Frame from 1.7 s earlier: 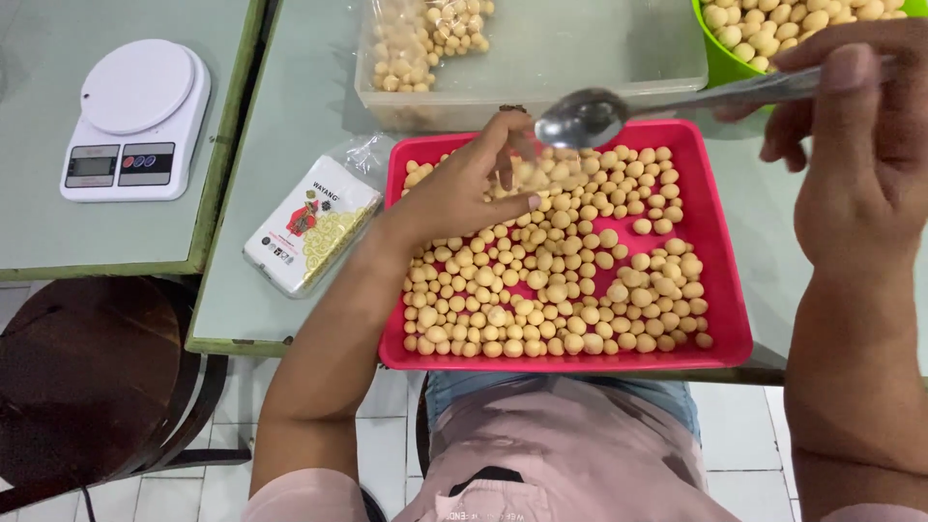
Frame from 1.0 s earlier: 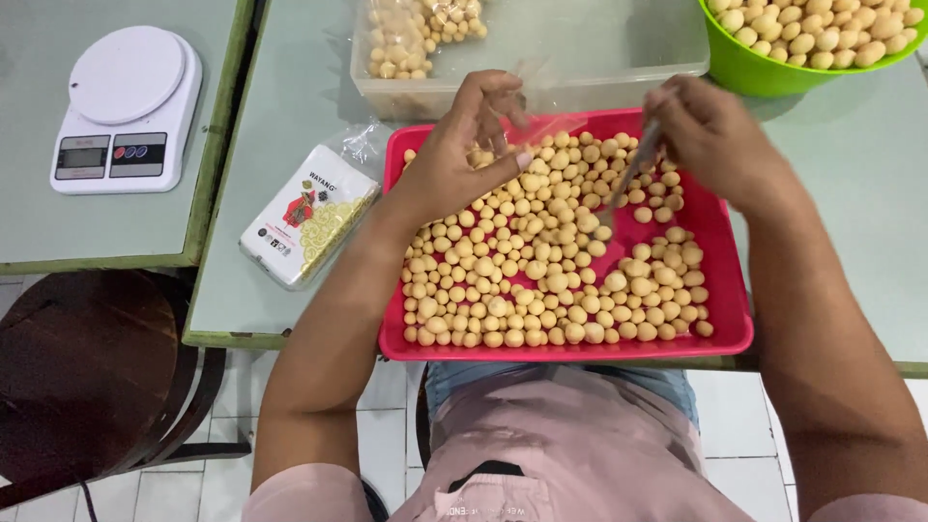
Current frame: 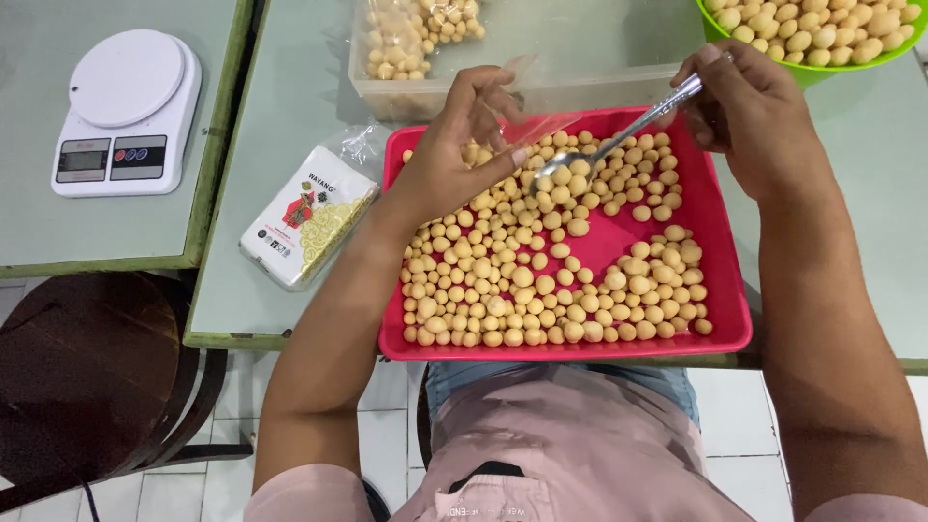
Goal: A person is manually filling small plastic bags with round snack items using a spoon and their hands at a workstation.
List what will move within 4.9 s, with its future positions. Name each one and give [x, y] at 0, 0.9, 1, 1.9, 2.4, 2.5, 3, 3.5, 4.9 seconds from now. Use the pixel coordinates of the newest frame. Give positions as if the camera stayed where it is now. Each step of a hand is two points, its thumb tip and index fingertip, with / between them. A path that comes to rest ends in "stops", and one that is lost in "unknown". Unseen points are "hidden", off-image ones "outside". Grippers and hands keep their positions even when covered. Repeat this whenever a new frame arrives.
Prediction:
metal spoon: [618, 139] [639, 135] [659, 128] [716, 102] [593, 189] [585, 184] [576, 181] [630, 121] [712, 93]
small clear plastic bag: [515, 125] [516, 131] [518, 134] [500, 140] [486, 134] [485, 135] [485, 134] [487, 133] [521, 144]
left hand: [526, 151]/[513, 80] [528, 162]/[511, 91] [531, 168]/[514, 94] [517, 151]/[522, 104] [509, 137]/[511, 90] [510, 138]/[512, 92] [509, 137]/[510, 93] [511, 135]/[510, 88] [527, 168]/[521, 111]
right hand: [703, 51]/[683, 84] [727, 45]/[708, 78] [764, 30]/[747, 55] outside/[829, 26] [627, 114]/[622, 137] [605, 125]/[612, 153] [643, 100]/[617, 127] [731, 41]/[702, 77] outside/[815, 29]

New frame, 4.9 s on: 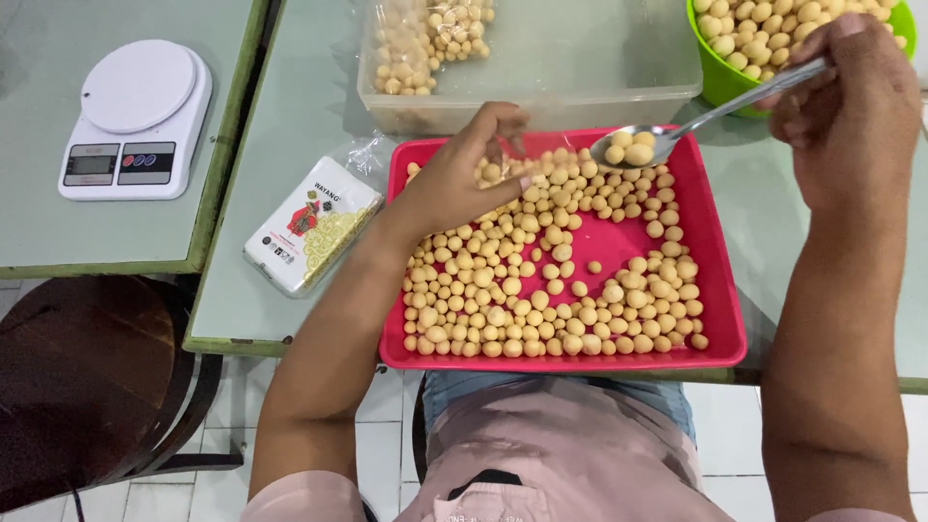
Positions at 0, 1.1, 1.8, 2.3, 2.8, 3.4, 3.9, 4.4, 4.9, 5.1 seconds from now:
metal spoon: [708, 116] [625, 171] [578, 190] [641, 141] [651, 137] [728, 104] [729, 60] [679, 142] [558, 183] [553, 211]
small clear plastic bag: [525, 160] [450, 125] [459, 129] [473, 124] [475, 124] [519, 172] [512, 172] [461, 127] stops
left hand: [530, 183]/[526, 128] [441, 100]/[470, 69] [456, 113]/[476, 78] [494, 152]/[488, 74] [497, 155]/[492, 81] [516, 209]/[538, 137] [509, 192]/[534, 131] [468, 132]/[475, 73] stops
right hand: [845, 21]/[805, 59] [679, 96]/[665, 119] [660, 103]/[626, 146] [748, 57]/[703, 101] [762, 50]/[722, 94] [896, 4]/[837, 60] [898, 45]/[851, 53] [758, 48]/[728, 93] [602, 147]/[576, 169] [592, 172]/[562, 195]

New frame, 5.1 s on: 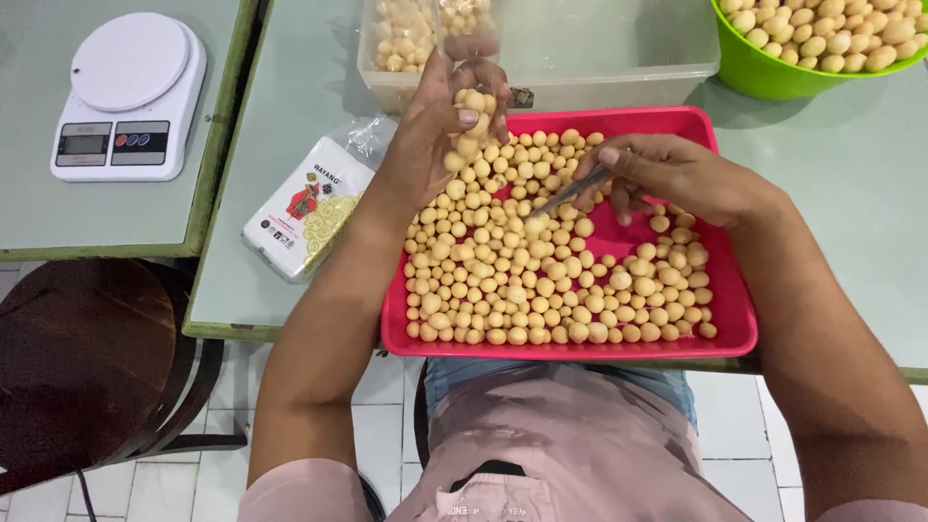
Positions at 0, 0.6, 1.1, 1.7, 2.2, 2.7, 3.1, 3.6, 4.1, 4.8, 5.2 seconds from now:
metal spoon: [563, 196] [599, 200] [649, 147] [666, 127] [668, 123] [677, 119] [755, 80] [761, 24] [633, 152] [548, 217] [627, 142]
small clear plastic bag: [468, 109] [469, 110] [472, 108] [479, 112] [481, 113] [505, 131] [523, 154] [508, 135] [477, 106] stops
left hand: [476, 119]/[488, 49] [475, 116]/[487, 48] [477, 119]/[493, 53] [484, 126]/[499, 57] [488, 126]/[503, 63] [515, 151]/[526, 86] [523, 175]/[541, 109] [520, 149]/[527, 90] [482, 121]/[493, 55] stops
right hand: [605, 155]/[573, 180] [682, 109]/[649, 148] [758, 58]/[710, 104] [784, 38]/[730, 85] [789, 32]/[735, 80] [802, 23]/[750, 74] outside/[885, 37] outside/[862, 18] [692, 81]/[668, 118] [615, 149]/[580, 179] [737, 55]/[687, 105]

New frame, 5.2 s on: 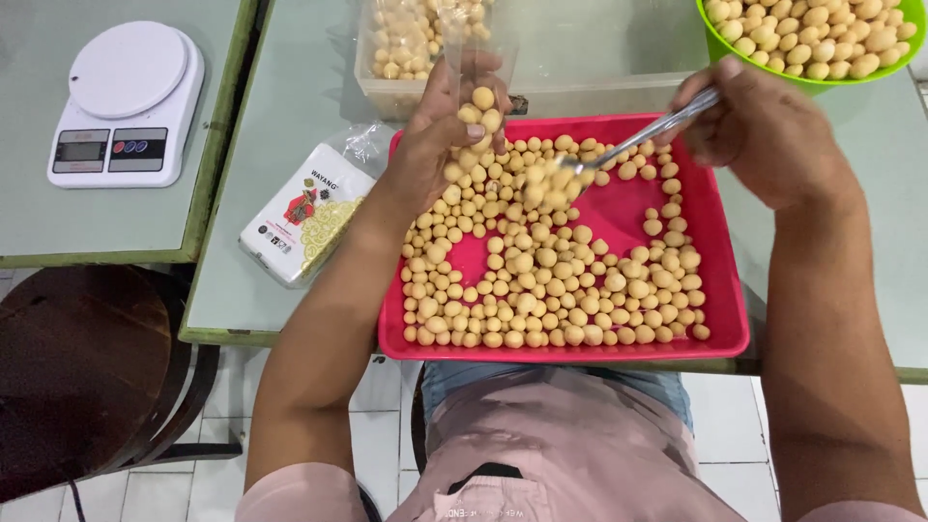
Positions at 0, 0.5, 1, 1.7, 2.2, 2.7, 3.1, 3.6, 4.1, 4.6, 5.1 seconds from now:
metal spoon: [621, 148] [655, 123] [663, 113] [743, 91] [690, 55] [675, 128] [598, 166] [563, 204] [642, 132] [650, 123] [692, 114]
small clear plastic bag: [476, 113] [477, 112] [479, 112] [518, 152] [528, 149] [427, 94] [448, 108] [460, 105] [476, 107] [481, 111] [497, 128]
left hand: [482, 130]/[493, 66] [484, 132]/[494, 68] [484, 131]/[495, 69] [517, 175]/[531, 111] [517, 175]/[532, 111] [408, 72]/[449, 26] [467, 99]/[468, 54] [496, 123]/[473, 49] [514, 137]/[498, 89] [517, 144]/[504, 98] [530, 163]/[521, 121]
right hand: [725, 63]/[678, 111] [775, 38]/[722, 84] [786, 30]/[734, 77] outside/[845, 51] [912, 23]/[803, 47] [771, 35]/[731, 83] [658, 97]/[633, 134] [638, 119]/[609, 157] [755, 49]/[707, 94] [776, 39]/[724, 83] [844, 11]/[779, 65]

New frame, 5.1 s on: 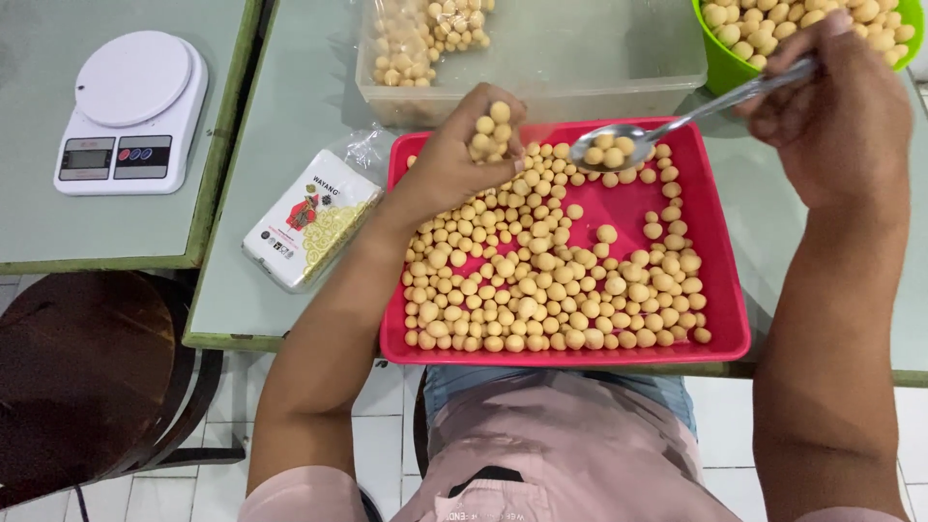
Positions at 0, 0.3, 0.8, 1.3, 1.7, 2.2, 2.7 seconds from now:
metal spoon: [689, 117] [716, 89] [720, 82] [569, 194] [557, 198] [624, 137] [638, 125]
small clear plastic bag: [494, 133] [522, 162] [498, 140] [454, 115] [456, 119] [469, 118] [480, 123]
left hand: [527, 167]/[518, 127] [531, 199]/[536, 142] [524, 169]/[524, 122] [477, 116]/[477, 80] [479, 119]/[483, 81] [497, 118]/[494, 94] [509, 131]/[504, 106]
right hand: [837, 15]/[774, 68] outside/[834, 47] [904, 32]/[830, 52] [611, 142]/[590, 167] [625, 128]/[596, 162] [728, 62]/[685, 101] [746, 51]/[702, 91]

